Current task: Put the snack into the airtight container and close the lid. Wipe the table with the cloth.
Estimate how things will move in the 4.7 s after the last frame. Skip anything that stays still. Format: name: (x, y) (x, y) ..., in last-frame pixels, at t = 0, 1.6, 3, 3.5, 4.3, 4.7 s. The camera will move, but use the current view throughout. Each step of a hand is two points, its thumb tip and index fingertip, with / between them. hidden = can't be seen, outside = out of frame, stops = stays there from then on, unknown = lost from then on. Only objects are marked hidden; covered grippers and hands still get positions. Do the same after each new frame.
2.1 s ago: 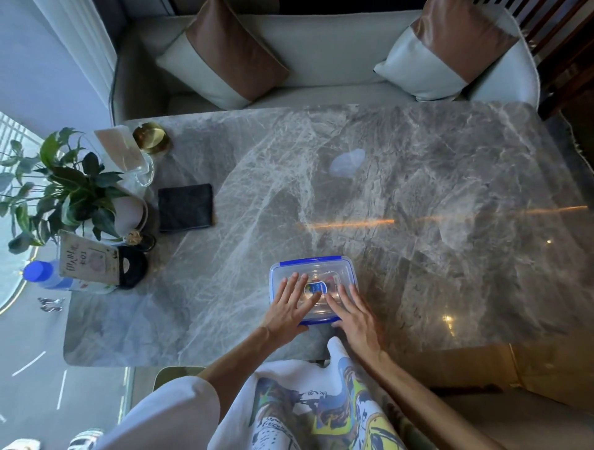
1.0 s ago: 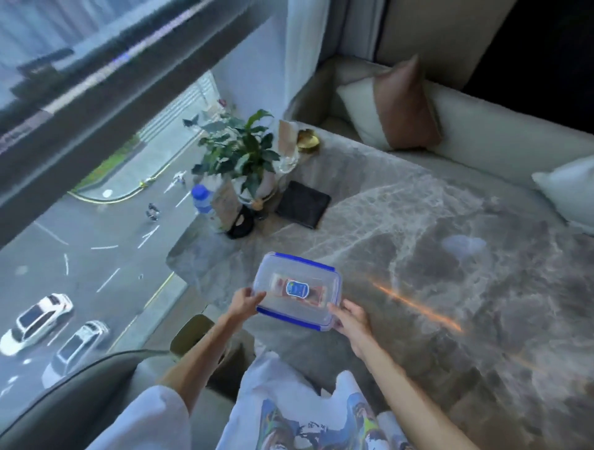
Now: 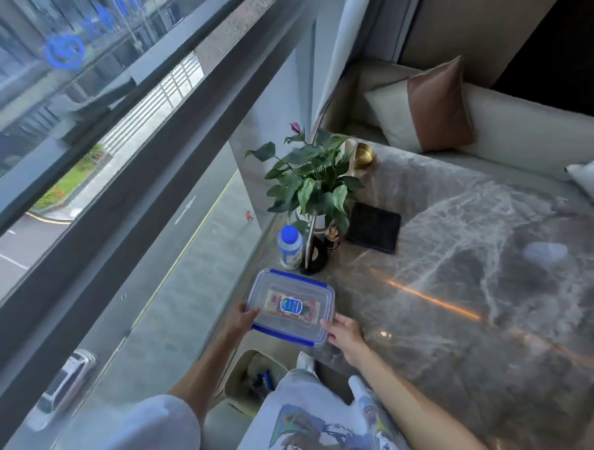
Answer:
dark gray folded cloth: (373, 227) (376, 225) hidden hidden outside (547, 239)
left hand: (261, 309)/(260, 311) (366, 227)/(346, 219) unknown
right hand: (319, 323)/(321, 317) (378, 245)/(384, 227) unknown

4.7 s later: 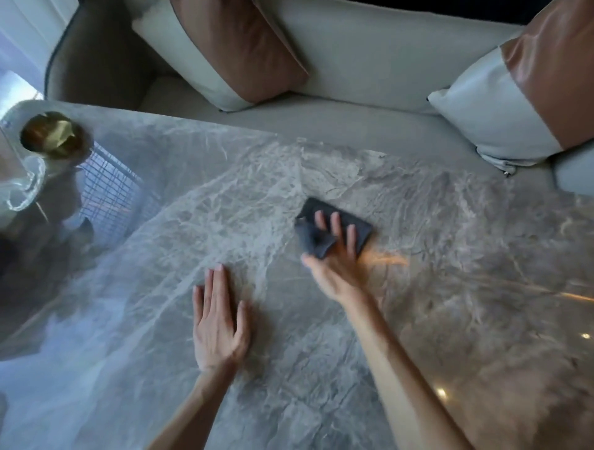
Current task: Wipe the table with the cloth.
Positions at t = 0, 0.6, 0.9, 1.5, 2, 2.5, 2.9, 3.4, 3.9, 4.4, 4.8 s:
dark gray folded cloth: (332, 230) (355, 223) (311, 286) (244, 331) (204, 329) (202, 355) (245, 254) (265, 249) (199, 329) (197, 390) (256, 243)
left hand: (241, 300)/(219, 267) (233, 302)/(217, 268) (232, 303)/(215, 268) (147, 324)/(128, 287) (138, 329)/(117, 294) (136, 329)/(118, 295) (147, 324)/(143, 292) (148, 324)/(145, 291) (144, 326)/(130, 290) (138, 329)/(126, 294) (140, 324)/(132, 292)
right hand: (302, 252)/(313, 212) (324, 236)/(335, 209) (292, 314)/(283, 282) (223, 367)/(211, 333) (185, 364)/(172, 331) (184, 401)/(171, 362) (212, 274)/(223, 242) (234, 272)/(239, 239) (178, 369)/(163, 325) (175, 449)/(155, 401) (224, 264)/(232, 228)

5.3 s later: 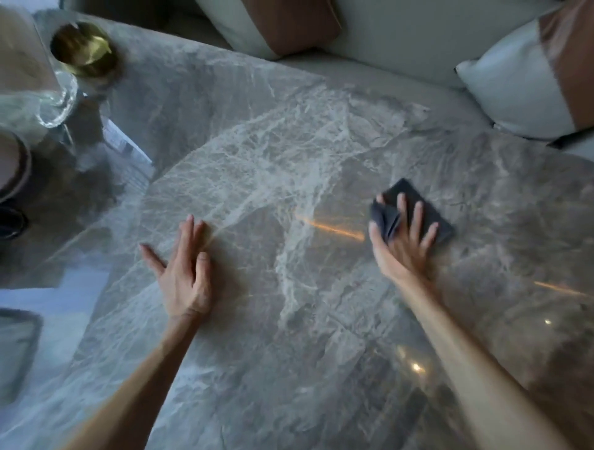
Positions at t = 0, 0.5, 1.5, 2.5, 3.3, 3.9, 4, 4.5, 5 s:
dark gray folded cloth: (410, 218) (304, 413) outside (32, 209) (80, 189) (74, 200) (73, 199) (85, 200) (74, 200)
left hand: (202, 248)/(192, 214) (177, 276)/(178, 242) (102, 383)/(129, 356) outside (30, 209)/(39, 178) (33, 212)/(51, 172) (50, 214)/(65, 169) (72, 221)/(84, 170) (65, 230)/(82, 199)
right hand: (374, 225)/(391, 196) outside/(286, 414) outside/(148, 437) (92, 211)/(96, 200) (135, 209)/(140, 190) (106, 225)/(139, 190) (96, 224)/(120, 174) (99, 234)/(111, 181) (101, 233)/(117, 213)

